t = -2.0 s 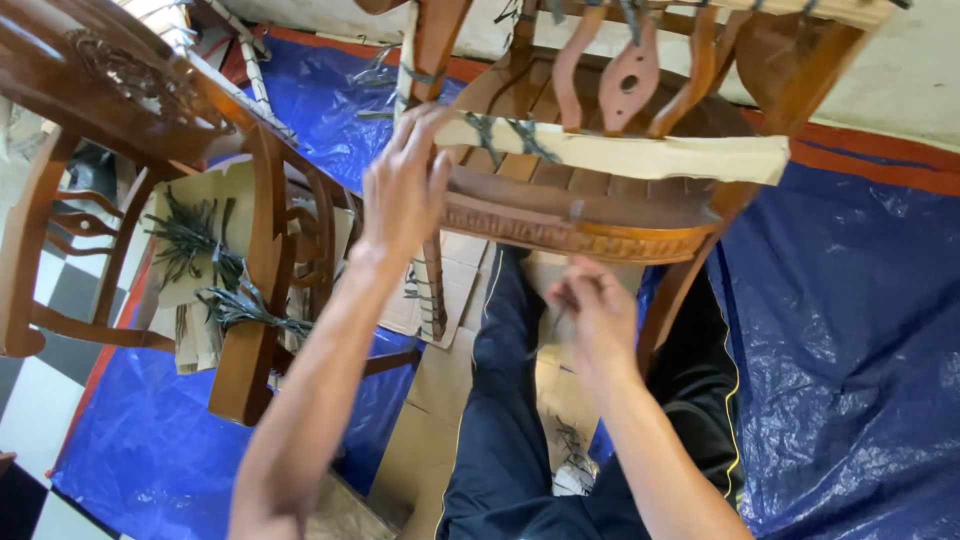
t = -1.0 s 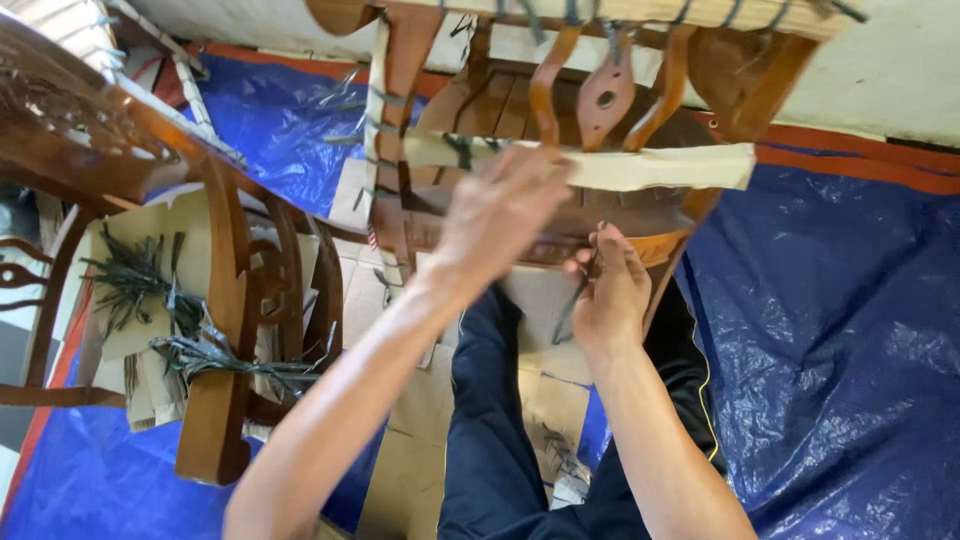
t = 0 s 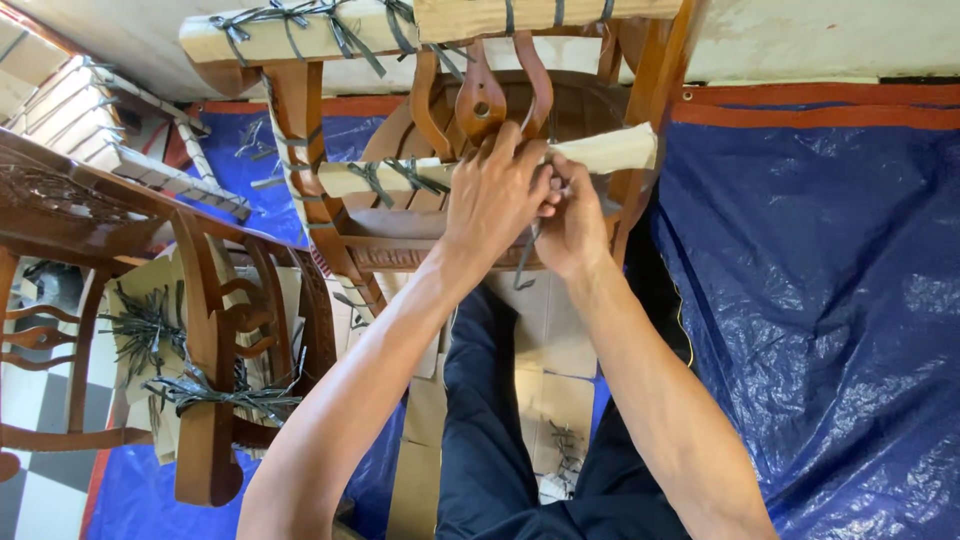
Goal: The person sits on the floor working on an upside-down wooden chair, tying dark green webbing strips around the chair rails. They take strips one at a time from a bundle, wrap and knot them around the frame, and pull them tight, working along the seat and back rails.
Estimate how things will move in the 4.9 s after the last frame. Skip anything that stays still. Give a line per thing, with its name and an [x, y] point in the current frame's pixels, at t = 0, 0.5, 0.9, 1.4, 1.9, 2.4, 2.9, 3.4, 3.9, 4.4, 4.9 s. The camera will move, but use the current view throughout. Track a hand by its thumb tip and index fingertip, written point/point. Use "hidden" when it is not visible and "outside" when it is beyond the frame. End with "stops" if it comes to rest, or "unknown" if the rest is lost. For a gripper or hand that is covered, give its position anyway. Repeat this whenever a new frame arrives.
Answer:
dark green tying strip: [533, 233] [536, 234] [539, 274] [549, 154] [583, 138] [572, 148] [547, 158] [548, 157] [548, 147] [553, 145] [545, 148]
left hand: [546, 171]/[540, 153] [547, 141]/[541, 144] [541, 149]/[538, 138] [527, 191]/[536, 181] [547, 168]/[551, 142] [548, 165]/[551, 141] [532, 124]/[532, 114] [552, 98]/[554, 93] [546, 160]/[549, 143] [552, 164]/[546, 152] [529, 133]/[531, 119]
right hand: [561, 157]/[556, 167] [557, 157]/[547, 164] [548, 183]/[532, 194] [561, 95]/[559, 132] [657, 106]/[643, 109] [536, 174]/[529, 161] [534, 179]/[533, 192] [551, 208]/[552, 209] [577, 145]/[576, 143] [559, 149]/[549, 136] [549, 143]/[544, 147]

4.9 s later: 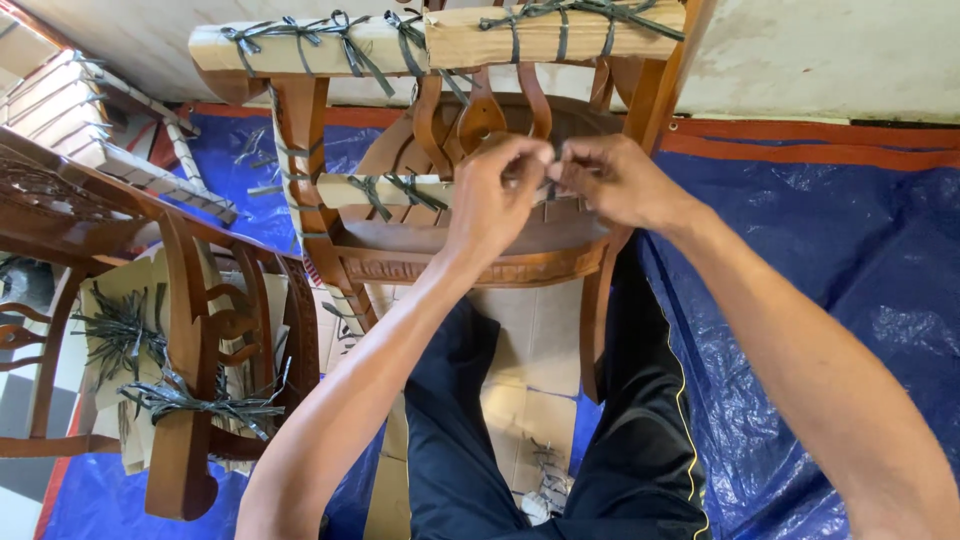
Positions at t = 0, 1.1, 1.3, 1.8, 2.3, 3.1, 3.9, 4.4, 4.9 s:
left hand: [538, 165]/[540, 152] [543, 192]/[541, 185] [540, 221]/[535, 205] [539, 227]/[533, 220] [542, 196]/[536, 194] [542, 197]/[534, 188] [555, 186]/[541, 157] [542, 180]/[550, 160] [546, 182]/[543, 172]
right hand: [556, 175]/[550, 178] [576, 159]/[567, 148] [568, 141]/[569, 137] [565, 153]/[564, 152] [560, 169]/[559, 160] [556, 170]/[560, 181] [566, 188]/[560, 178] [569, 192]/[566, 175] [566, 185]/[568, 176]

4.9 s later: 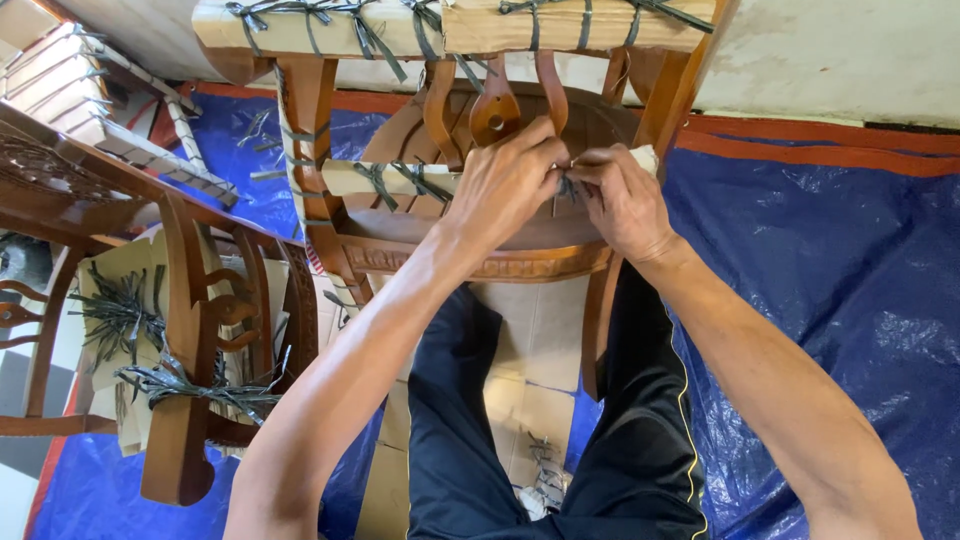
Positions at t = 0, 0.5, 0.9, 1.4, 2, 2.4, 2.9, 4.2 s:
bundle of dark green strips: [192, 388] [192, 388] [192, 388] [192, 388] [192, 388] [192, 388] [192, 388] [224, 378]
left hand: [556, 174]/[554, 163] [553, 180]/[557, 149] [550, 176]/[551, 153] [560, 174]/[568, 165] [548, 174]/[557, 151] [429, 309]/[431, 289] [142, 402]/[141, 414] [215, 395]/[243, 389]
right hand: [575, 178]/[579, 169] [577, 181]/[581, 172] [583, 189]/[593, 180] [587, 183]/[591, 169] [594, 181]/[603, 158] [568, 223]/[575, 214] [308, 346]/[306, 340] [266, 369]/[253, 354]

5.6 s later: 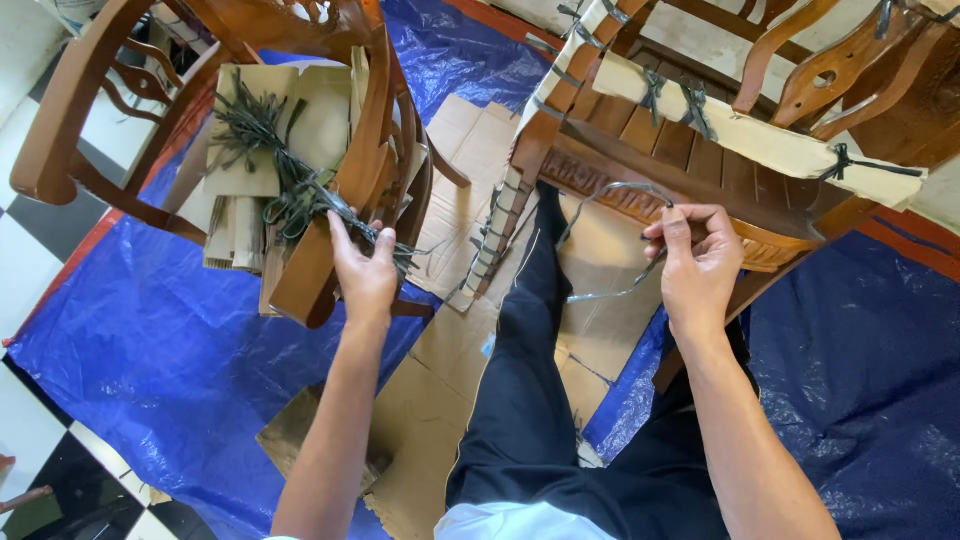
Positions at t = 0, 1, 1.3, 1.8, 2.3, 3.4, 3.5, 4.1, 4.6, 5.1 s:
dark green tying strip: [648, 202] [773, 291] [808, 256] [799, 222] [801, 248] [872, 186] [877, 181] [881, 159] [829, 184] [841, 183]
bundle of dark green strips: [348, 219] [405, 218] stops
left hand: [386, 231]/[334, 205] [674, 245]/[695, 215] [827, 216]/[871, 197] [827, 197]/[842, 174] [854, 177]/[825, 170] [829, 193]/[852, 184] [831, 193]/[857, 182] [841, 167]/[857, 160] [836, 165]/[859, 138] [874, 122]/[898, 99]
right hand: [671, 211]/[671, 217] [837, 278]/[827, 294] [821, 269]/[818, 284] [800, 208]/[802, 205] [796, 209]/[816, 193] [916, 189]/[892, 199] [910, 191]/[888, 200] outside/[929, 119] [813, 190]/[810, 176] [811, 214]/[795, 221]

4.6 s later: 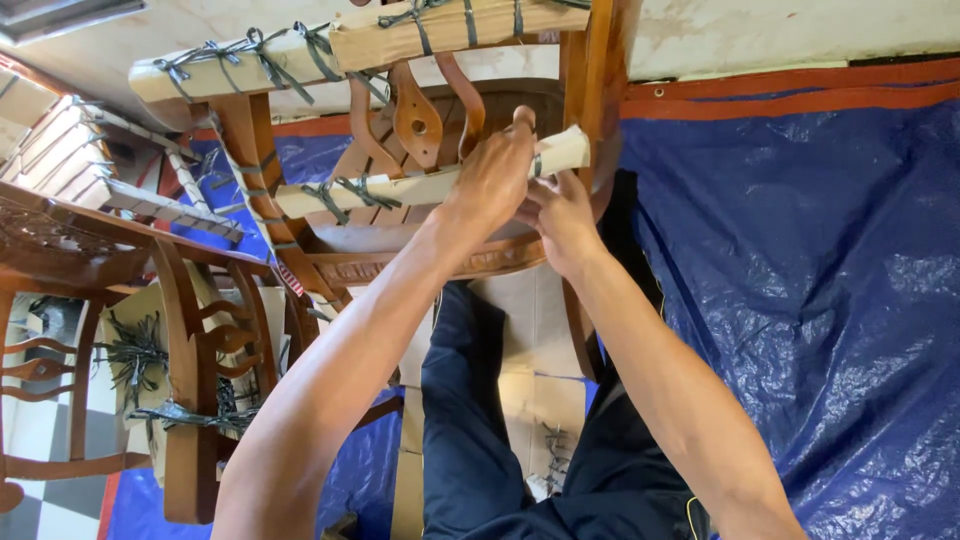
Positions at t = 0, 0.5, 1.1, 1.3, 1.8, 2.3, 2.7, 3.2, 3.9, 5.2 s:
dark green tying strip: [537, 166] [537, 165] [550, 158] [551, 148] [540, 159] [538, 161] [541, 162] [542, 158] [539, 165] [539, 153]
left hand: [524, 154]/[525, 122] [516, 110]/[520, 81] [544, 171]/[547, 152] [555, 167]/[553, 151] [539, 152]/[538, 144] [515, 168]/[516, 165] [560, 189]/[556, 171] [532, 205]/[535, 209] [543, 214]/[538, 216] [532, 156]/[538, 140]
right hand: [533, 177]/[526, 165] [539, 200]/[534, 212] [574, 156]/[568, 148] [578, 144]/[563, 142] [549, 150]/[538, 144] [548, 155]/[532, 147] [548, 146]/[536, 142] [548, 112]/[537, 112] [558, 139]/[545, 139] [566, 159]/[554, 153]

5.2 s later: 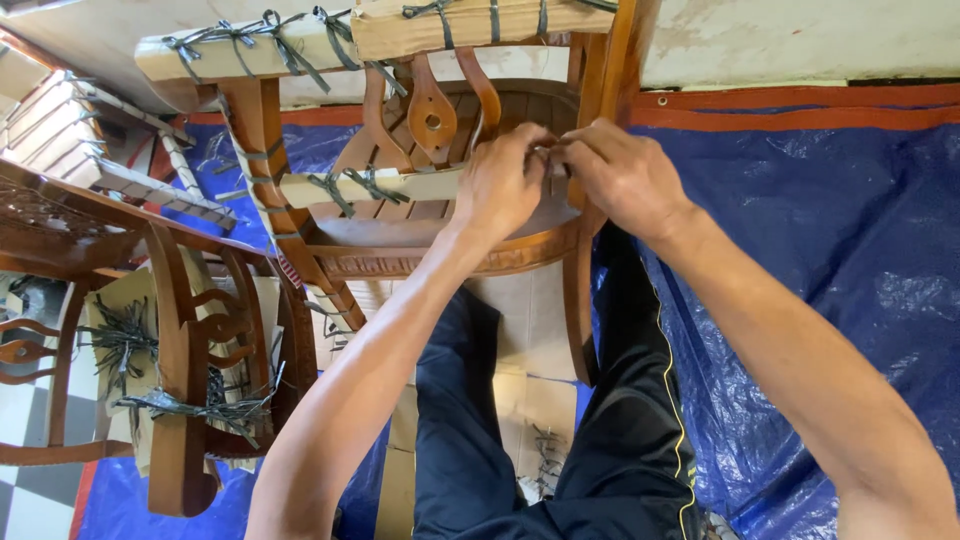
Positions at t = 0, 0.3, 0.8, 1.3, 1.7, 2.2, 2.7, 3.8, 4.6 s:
left hand: [541, 159]/[548, 142] [542, 161]/[544, 153] [540, 214]/[529, 204] [542, 214]/[536, 209] [543, 178]/[528, 179] [560, 141]/[543, 139] [550, 169]/[545, 162] [543, 160]/[533, 128] [542, 154]/[541, 126]
right hand: [576, 164]/[565, 157] [576, 162]/[566, 156] [568, 129]/[572, 125] [552, 143]/[562, 137] [556, 149]/[554, 149] [556, 156]/[558, 160] [559, 152]/[564, 162] [561, 169]/[561, 152] [575, 171]/[577, 156]

